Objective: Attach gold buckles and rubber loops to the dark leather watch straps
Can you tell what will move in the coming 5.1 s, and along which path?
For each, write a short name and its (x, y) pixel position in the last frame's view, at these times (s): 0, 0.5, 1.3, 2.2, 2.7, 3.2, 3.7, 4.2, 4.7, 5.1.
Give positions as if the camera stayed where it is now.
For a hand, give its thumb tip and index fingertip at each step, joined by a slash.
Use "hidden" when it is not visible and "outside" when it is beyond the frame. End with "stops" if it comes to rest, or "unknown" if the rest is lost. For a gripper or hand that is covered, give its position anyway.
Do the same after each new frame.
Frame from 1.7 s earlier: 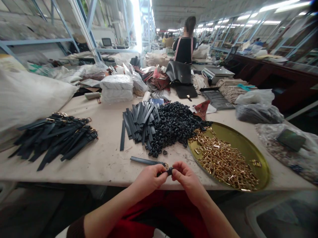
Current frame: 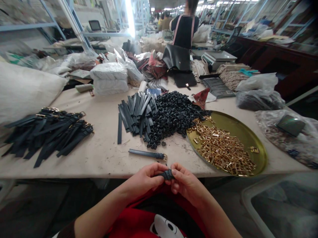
dark leather strap with gold buckle: (165, 175) (167, 177) (164, 191) (159, 170) (145, 160) (86, 151) stops
dark leather strap with gold buckle: (147, 154) (147, 154) (147, 154) (147, 154) (148, 157) (80, 150) stops
dark leather strap: (120, 129) (120, 129) (120, 129) (120, 129) (120, 129) (119, 130) (127, 145) (151, 150) (142, 180) (144, 179)
small black rubber loop: (168, 175) (170, 178) (167, 192) hidden hidden hidden hidden hidden hidden hidden
left hand: (169, 179)/(170, 174) (170, 181)/(170, 176) (167, 195)/(162, 205) (160, 174)/(158, 177) (142, 160)/(143, 161) (115, 134)/(114, 132) (124, 142)/(124, 142) (154, 159)/(151, 162) (156, 161)/(158, 164) (153, 163)/(158, 160)
right hand: (172, 171)/(173, 173) (171, 176)/(175, 176) (169, 190)/(171, 192) (165, 171)/(162, 165) (165, 160)/(164, 156) unknown

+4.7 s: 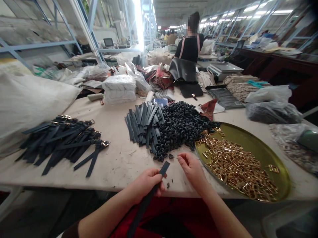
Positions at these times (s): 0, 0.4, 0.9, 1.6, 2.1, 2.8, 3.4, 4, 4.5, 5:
dark leather strap: (149, 196) (152, 195) (156, 195) (171, 190) (182, 184) (172, 171) (171, 172) (174, 183) (173, 186) (172, 196)
small black rubber loop: (171, 157) (176, 159) (182, 172) (181, 184) (180, 186) hidden hidden hidden hidden hidden
gold buckle: hidden hidden hidden hidden hidden (201, 158) (184, 177) (178, 181) (176, 190) (175, 195)
left hand: (165, 176)/(167, 180) (162, 179)/(167, 175) (169, 179)/(175, 177) (179, 188)/(179, 199) (180, 188)/(183, 178) (178, 174)/(176, 179) (180, 177)/(178, 180) (176, 187)/(177, 194) (178, 188)/(175, 195) (179, 200)/(173, 205)
right hand: (178, 158)/(176, 160) (174, 161)/(173, 158) (183, 170)/(182, 169) (183, 183)/(182, 182) (188, 185)/(184, 181) (206, 161)/(203, 162) (185, 187)/(179, 170) (182, 181)/(180, 176) (181, 184)/(179, 188) (178, 195)/(181, 198)

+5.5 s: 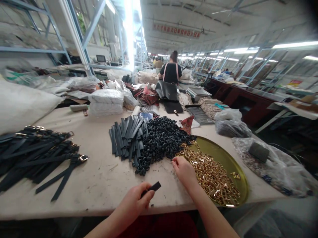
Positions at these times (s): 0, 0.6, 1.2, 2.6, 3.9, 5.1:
dark leather strap: (148, 192) (140, 185) (147, 197) (147, 192) (147, 202) (153, 221)
gold buckle: (147, 191) (145, 186) (148, 197) (154, 198) (150, 201) (167, 221)
small black rubber loop: (173, 161) (156, 186) (161, 195) (159, 193) (156, 207) (156, 228)
left hand: (154, 194)/(152, 201) (154, 188)/(152, 189) (156, 202)/(156, 204) (153, 198)/(150, 210) (153, 206)/(150, 200) (152, 232)/(159, 230)
right hand: (172, 164)/(171, 166) (155, 186)/(157, 191) (157, 196)/(159, 202) (162, 191)/(162, 192) (159, 202)/(155, 203) (160, 224)/(160, 227)

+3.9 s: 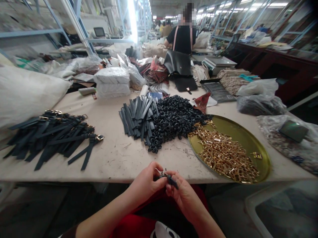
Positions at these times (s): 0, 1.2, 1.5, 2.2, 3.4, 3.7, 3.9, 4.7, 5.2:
dark leather strap: (164, 177) (168, 194) (169, 189) (165, 188) (157, 161) stops
dark leather strap: hidden hidden hidden hidden (167, 160) (154, 182) (145, 181) (161, 169) (172, 182)
gold buckle: (163, 174) (180, 191) (180, 188) (179, 188) hidden hidden hidden hidden hidden
small black rubber loop: (169, 179) (170, 195) (170, 189) (167, 189) hidden hidden hidden hidden hidden
small black rubber loop: hidden hidden hidden hidden hidden hidden (159, 147) (179, 161) (181, 168)
left hand: (166, 179)/(163, 173) (167, 198)/(173, 197) (169, 193)/(171, 196) (167, 191)/(164, 201) (147, 175)/(155, 170) (159, 171)/(162, 169) (153, 167)/(154, 166) (167, 169)/(164, 168) (172, 184)/(176, 179)
right hand: (173, 175)/(168, 176) (173, 192)/(174, 195) (173, 187)/(173, 190) (171, 186)/(170, 187) (175, 155)/(174, 152) (163, 153)/(160, 153) (161, 148)/(159, 149) (183, 159)/(180, 157) (181, 166)/(178, 165)

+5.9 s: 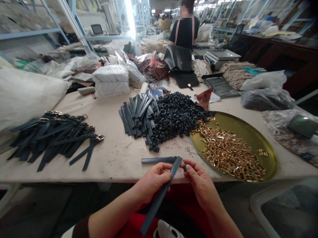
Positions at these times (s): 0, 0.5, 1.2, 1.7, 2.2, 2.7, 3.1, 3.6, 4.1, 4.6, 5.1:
dark leather strap: (163, 192) (167, 173) (163, 172) (163, 182) (159, 219) outside outside (177, 194) (185, 176) (183, 179) (183, 188)
small black rubber loop: (185, 168) (189, 166) hidden hidden (194, 209) (202, 229) (193, 213) (194, 187) (193, 173) (189, 177) (189, 187)
left hand: (174, 174)/(175, 170) (174, 175)/(168, 173) (172, 166)/(173, 166) (174, 174)/(174, 172) (178, 207)/(179, 208) outside (175, 225)/(178, 227) (182, 195)/(182, 206) (186, 177)/(185, 185) (183, 180)/(181, 188) (183, 191)/(182, 198)
right hand: (187, 166)/(184, 161) (192, 166)/(191, 166) (187, 166)/(186, 163) (198, 197)/(191, 190) (192, 212)/(189, 203) (206, 226)/(201, 212) (194, 214)/(193, 199) (198, 184)/(194, 175) (196, 168)/(193, 170) (191, 177)/(189, 173) (193, 188)/(189, 184)

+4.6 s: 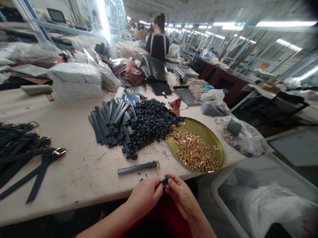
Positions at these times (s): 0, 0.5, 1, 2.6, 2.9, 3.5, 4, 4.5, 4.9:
dark leather strap: (162, 184) (162, 193) (160, 204) (142, 164) (146, 172) (156, 170) (153, 176) (158, 185) (152, 193)
small black rubber loop: (166, 180) (167, 190) (167, 200) hidden hidden hidden hidden hidden hidden
gold buckle: hidden hidden hidden hidden (172, 146) (166, 169) (163, 177) (164, 178) (160, 189)
left hand: (162, 185)/(160, 194) (162, 196)/(161, 203) (161, 208)/(162, 215) (144, 164)/(146, 173) (147, 171)/(149, 178) (164, 173)/(161, 177) (163, 180)/(162, 181) (159, 187)/(157, 199) (164, 187)/(158, 193)
right hand: (168, 181)/(167, 176) (171, 191)/(167, 187) (168, 198)/(166, 192) (180, 148)/(178, 146) (176, 147)/(174, 148) (167, 171)/(162, 163) (162, 183)/(160, 171) (166, 179)/(166, 177) (163, 186)/(161, 186)

